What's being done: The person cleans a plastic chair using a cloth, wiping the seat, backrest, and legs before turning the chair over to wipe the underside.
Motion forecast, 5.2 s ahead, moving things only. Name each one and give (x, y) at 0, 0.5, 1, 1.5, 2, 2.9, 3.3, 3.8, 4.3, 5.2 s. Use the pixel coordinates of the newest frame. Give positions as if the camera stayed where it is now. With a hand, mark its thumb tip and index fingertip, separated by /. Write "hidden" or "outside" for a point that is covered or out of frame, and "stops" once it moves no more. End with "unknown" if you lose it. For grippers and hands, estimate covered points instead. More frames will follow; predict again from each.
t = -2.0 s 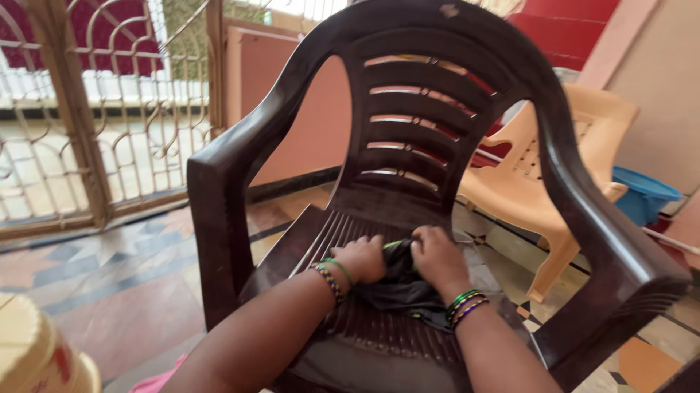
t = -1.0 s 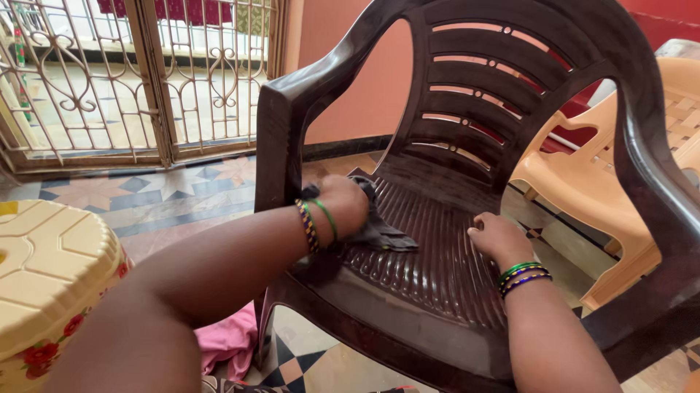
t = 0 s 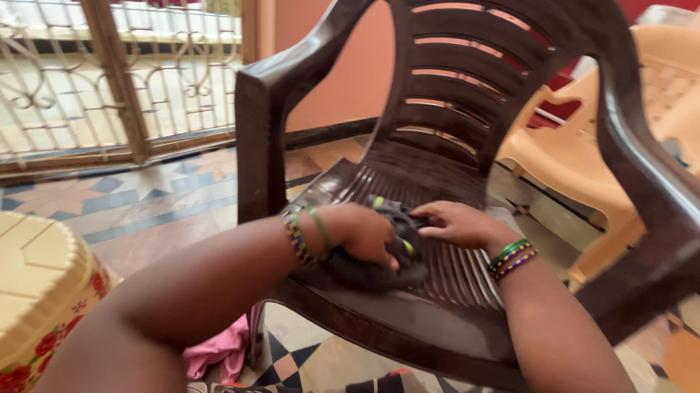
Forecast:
dark grey cloth with neon green trim: (388, 249) (475, 260) (502, 287) (482, 292) (455, 264) (479, 250) (483, 259) (630, 296) (494, 295) (455, 343)
left hand: (388, 265)/(373, 246) (505, 296)/(493, 278) (493, 288)/(495, 270) (460, 351)/(481, 298) (361, 322)/(378, 274) (496, 281)/(479, 239) (481, 272)/(476, 255) (518, 278)/(501, 257) (529, 293)/(510, 265) (509, 307)/(515, 253)
right hand: (424, 235)/(415, 218) (539, 246)/(540, 237) (536, 291)/(534, 271) (512, 267)/(519, 264) (516, 269)/(524, 258) (517, 248)/(528, 231) (508, 275)/(522, 267) outside (511, 330)/(504, 318) (503, 331)/(501, 306)

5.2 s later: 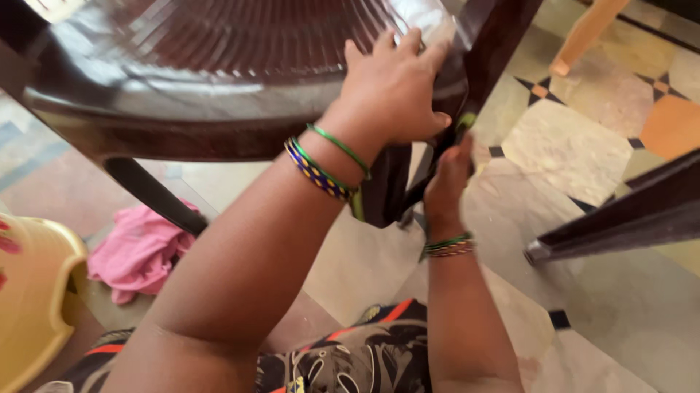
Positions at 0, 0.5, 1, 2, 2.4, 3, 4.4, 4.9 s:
dark grey cloth with neon green trim: (399, 186) (389, 222) (386, 231) (389, 220) (450, 101) (492, 24) (492, 102) (387, 221)
right hand: (449, 157)/(451, 129) (449, 176)/(428, 176) (423, 200)/(416, 185) (422, 183)/(425, 155) (442, 111)/(462, 76) (483, 39)/outside (485, 114)/(514, 63) (402, 202)/(422, 182)

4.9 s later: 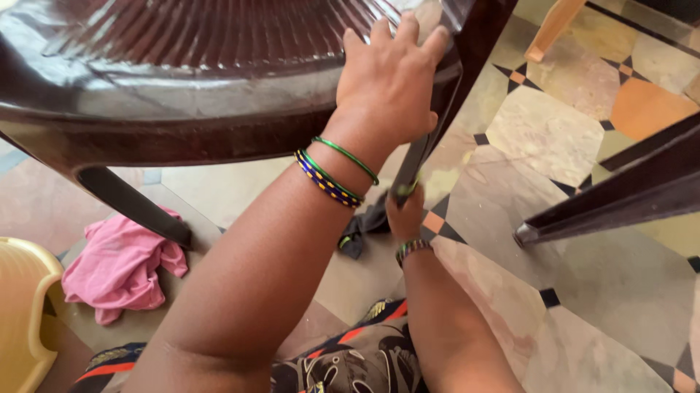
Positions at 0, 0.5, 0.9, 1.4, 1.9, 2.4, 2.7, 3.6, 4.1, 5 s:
dark brown plastic armchair: (230, 22) (230, 22) (230, 22) (230, 22) outside outside outside outside outside outside
dark grey cloth with neon green trim: (377, 216) (372, 214) (381, 219) (398, 109) (208, 153) (451, 112) (453, 133) (235, 72) (205, 66) (295, 59)
left hand: (425, 120)/(438, 30) (418, 113)/(429, 34) (436, 106)/(435, 37) outside outside (246, 74)/(220, 48) (250, 90)/(231, 66) outside outside outside
right hand: (391, 196)/(410, 175) (389, 189)/(400, 176) (401, 193)/(407, 171) (345, 131)/(354, 74) (234, 119)/(195, 87) (454, 90)/(453, 45) (467, 121)/(464, 50) (222, 146)/(200, 70) (214, 45)/outside (306, 71)/(316, 20)

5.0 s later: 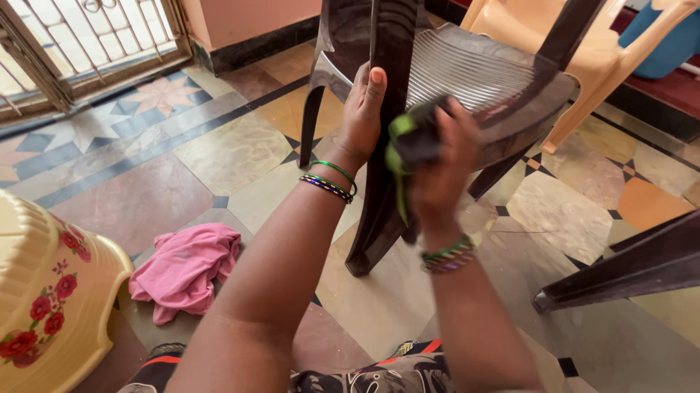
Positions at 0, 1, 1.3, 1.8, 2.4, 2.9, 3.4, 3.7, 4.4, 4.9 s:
dark brown plastic armchair: (459, 66) (444, 75) (447, 92) (460, 92) (463, 96) (440, 69) (444, 66) (450, 66) (452, 76) (448, 97)
dark grey cloth with neon green trim: (413, 142) (405, 150) (356, 247) (349, 278) (365, 282) (352, 257) (361, 232) (384, 165) (362, 238) (346, 283)
left hand: (375, 72)/(390, 61) (376, 77)/(383, 63) (373, 82)/(382, 74) (386, 81)/(381, 95) (390, 97)/(393, 98) (373, 75)/(380, 57) (379, 76)/(385, 58) (380, 77)/(388, 59) (377, 81)/(383, 63) (372, 87)/(382, 80)
right hand: (418, 150)/(433, 122) (358, 174)/(382, 141) (345, 253)/(358, 229) (341, 295)/(354, 278) (326, 281)/(362, 257) (346, 257)/(361, 240) (349, 228)/(362, 208) (374, 180)/(384, 150) (382, 174)/(387, 146) (356, 280)/(350, 270)

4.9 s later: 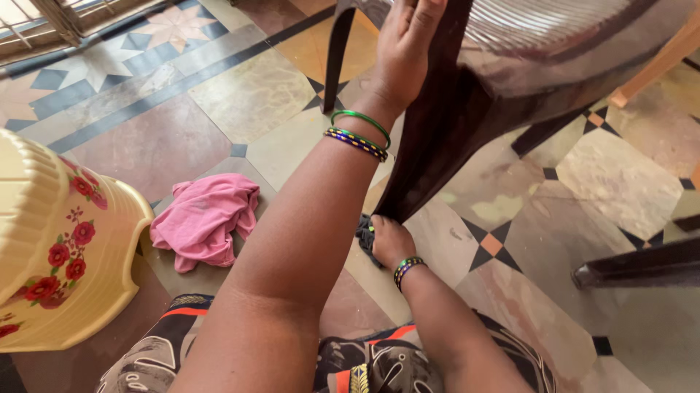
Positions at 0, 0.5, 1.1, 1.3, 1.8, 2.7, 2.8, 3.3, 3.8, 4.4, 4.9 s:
dark brown plastic armchair: (530, 16) outside outside outside outside (565, 4) (577, 10) outside (599, 9) outside outside
dark grey cloth with neon green trim: (369, 235) (429, 200) (531, 130) (523, 118) (509, 210) outside outside (475, 3) outside outside outside
left hand: outside outside outside outside (620, 21)/outside outside/(630, 75) outside/(652, 89) outside outside unknown
right hand: (379, 233)/(374, 221) (487, 160)/(488, 169) (623, 42)/(645, 22) (554, 95)/(588, 68) (574, 161)/(631, 134) outside outside unknown

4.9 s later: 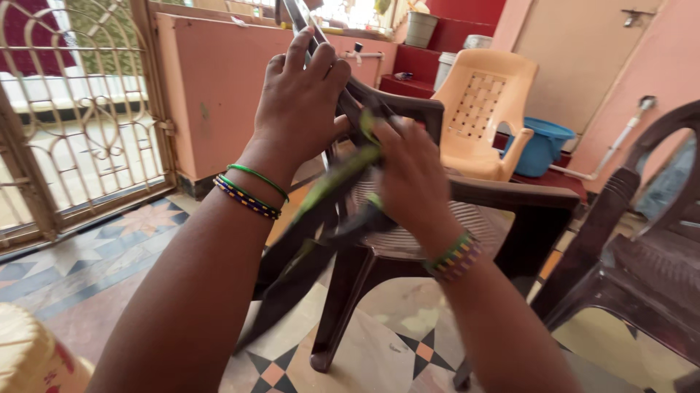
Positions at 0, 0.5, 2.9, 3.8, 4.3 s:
dark brown plastic armchair: (427, 218) (406, 207) hidden (364, 185) (368, 184)
dark grey cloth with neon green trim: (345, 191) (488, 229) (409, 258) (355, 268) (357, 261)
left hand: (352, 113)/(343, 67) (366, 153)/(359, 81) unknown
right hand: (390, 164)/(380, 127) (464, 200)/(494, 189) (443, 221)/(451, 210) (330, 295)/(331, 269) (343, 281)/(346, 259)

